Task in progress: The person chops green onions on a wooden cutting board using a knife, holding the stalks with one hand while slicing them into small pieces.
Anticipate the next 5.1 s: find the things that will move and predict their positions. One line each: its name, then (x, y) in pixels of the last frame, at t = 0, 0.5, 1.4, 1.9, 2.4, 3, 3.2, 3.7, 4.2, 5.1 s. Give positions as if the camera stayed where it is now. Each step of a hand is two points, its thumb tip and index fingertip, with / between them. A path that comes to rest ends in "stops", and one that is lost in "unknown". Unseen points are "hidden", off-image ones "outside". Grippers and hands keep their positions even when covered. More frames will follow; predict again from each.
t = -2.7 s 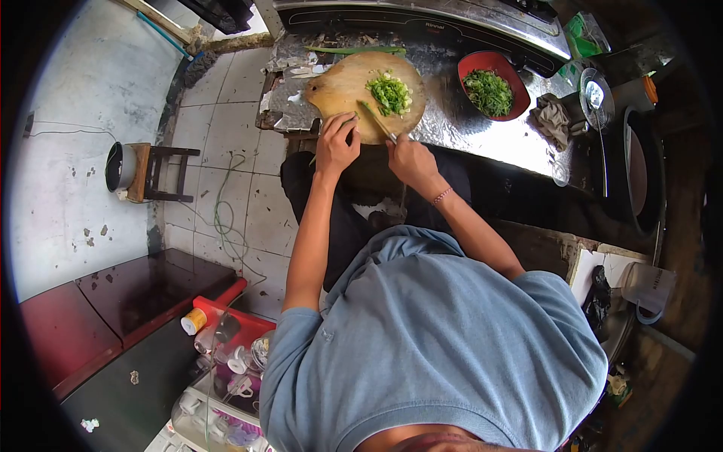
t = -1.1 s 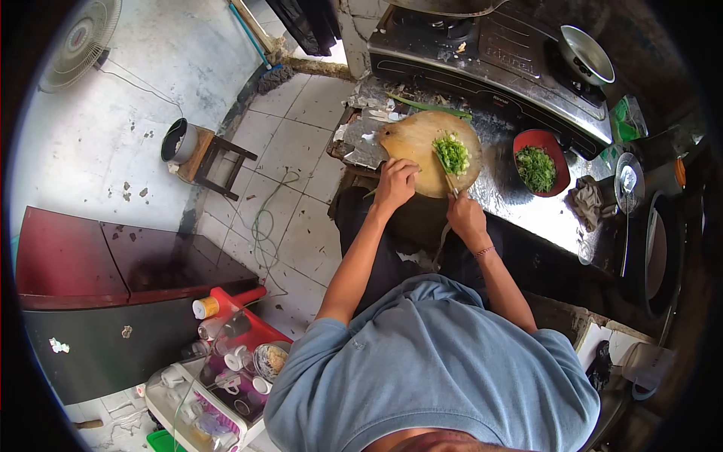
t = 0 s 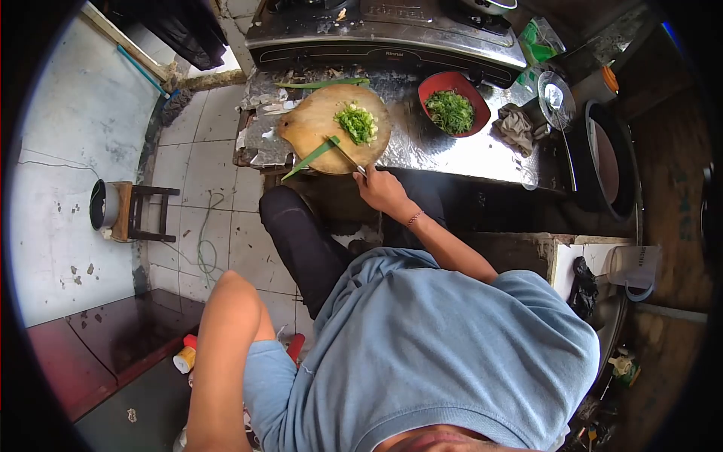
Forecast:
right hand: (356, 174)/(370, 176) (363, 172)/(376, 176) (361, 174)/(375, 176) (359, 172)/(373, 174) (363, 164)/(377, 169) (361, 168)/(375, 176) (362, 164)/(376, 174) (366, 164)/(381, 171) (363, 173)/(376, 176) (367, 168)/(380, 171)

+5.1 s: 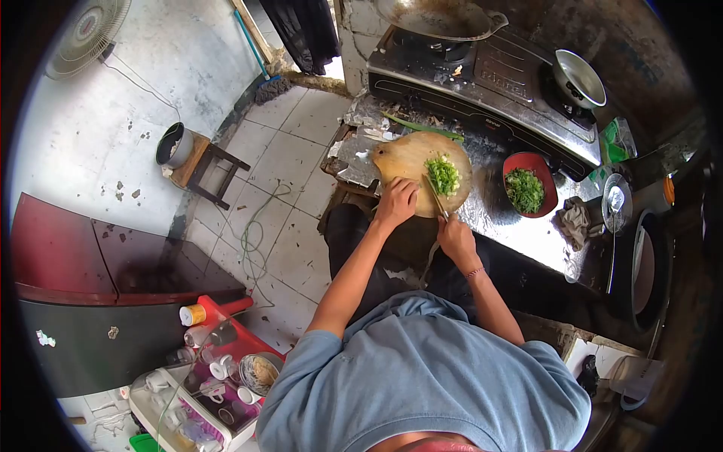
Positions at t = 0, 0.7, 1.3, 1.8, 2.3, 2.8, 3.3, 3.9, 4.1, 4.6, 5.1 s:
small kitchen knife: (437, 200) (430, 204) (428, 201) (439, 198) (429, 206) (427, 205) (426, 201) (432, 199) (436, 197) (424, 201) (422, 196)
right hand: (440, 218)/(450, 224) (433, 221)/(443, 227) (430, 218)/(441, 223) (442, 215)/(451, 222) (434, 223)/(443, 229) (431, 223)/(441, 228) (431, 221)/(442, 227) (434, 217)/(444, 225) (439, 212)/(448, 221) (427, 220)/(438, 226) (423, 213)/(433, 221)

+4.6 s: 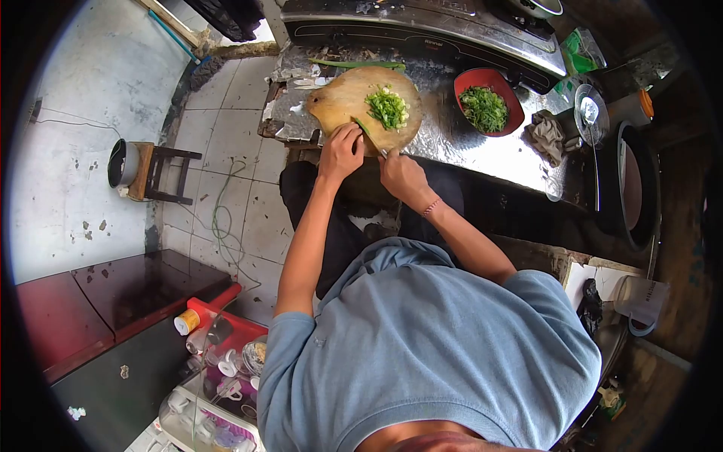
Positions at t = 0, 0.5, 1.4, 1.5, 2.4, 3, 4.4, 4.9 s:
right hand: (379, 160)/(393, 163) (372, 153)/(387, 159) (386, 164)/(388, 152) (385, 163)/(389, 153) (375, 158)/(379, 152) (384, 160)/(388, 153) (387, 157)/(389, 145) (381, 165)/(377, 147)

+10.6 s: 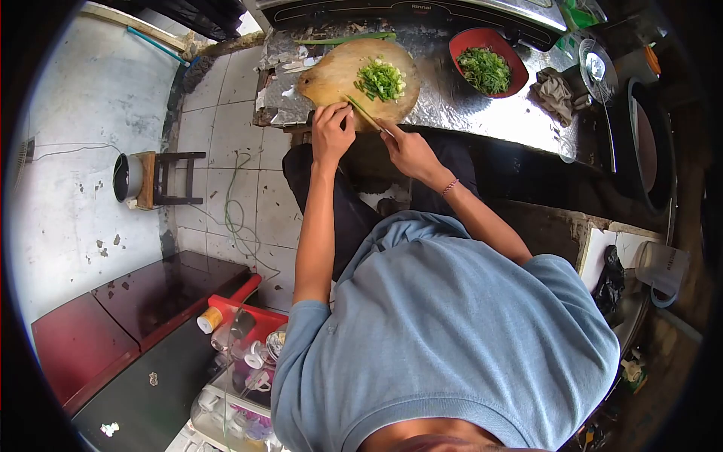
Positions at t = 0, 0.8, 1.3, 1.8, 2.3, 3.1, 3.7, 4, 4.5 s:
right hand: (385, 138)/(380, 121) (377, 142)/(372, 126) (387, 133)/(383, 117) (378, 143)/(373, 128) (372, 138)/(367, 122) (378, 147)/(366, 128) (379, 142)/(370, 125) (373, 138)/(362, 124) (381, 143)/(373, 126)

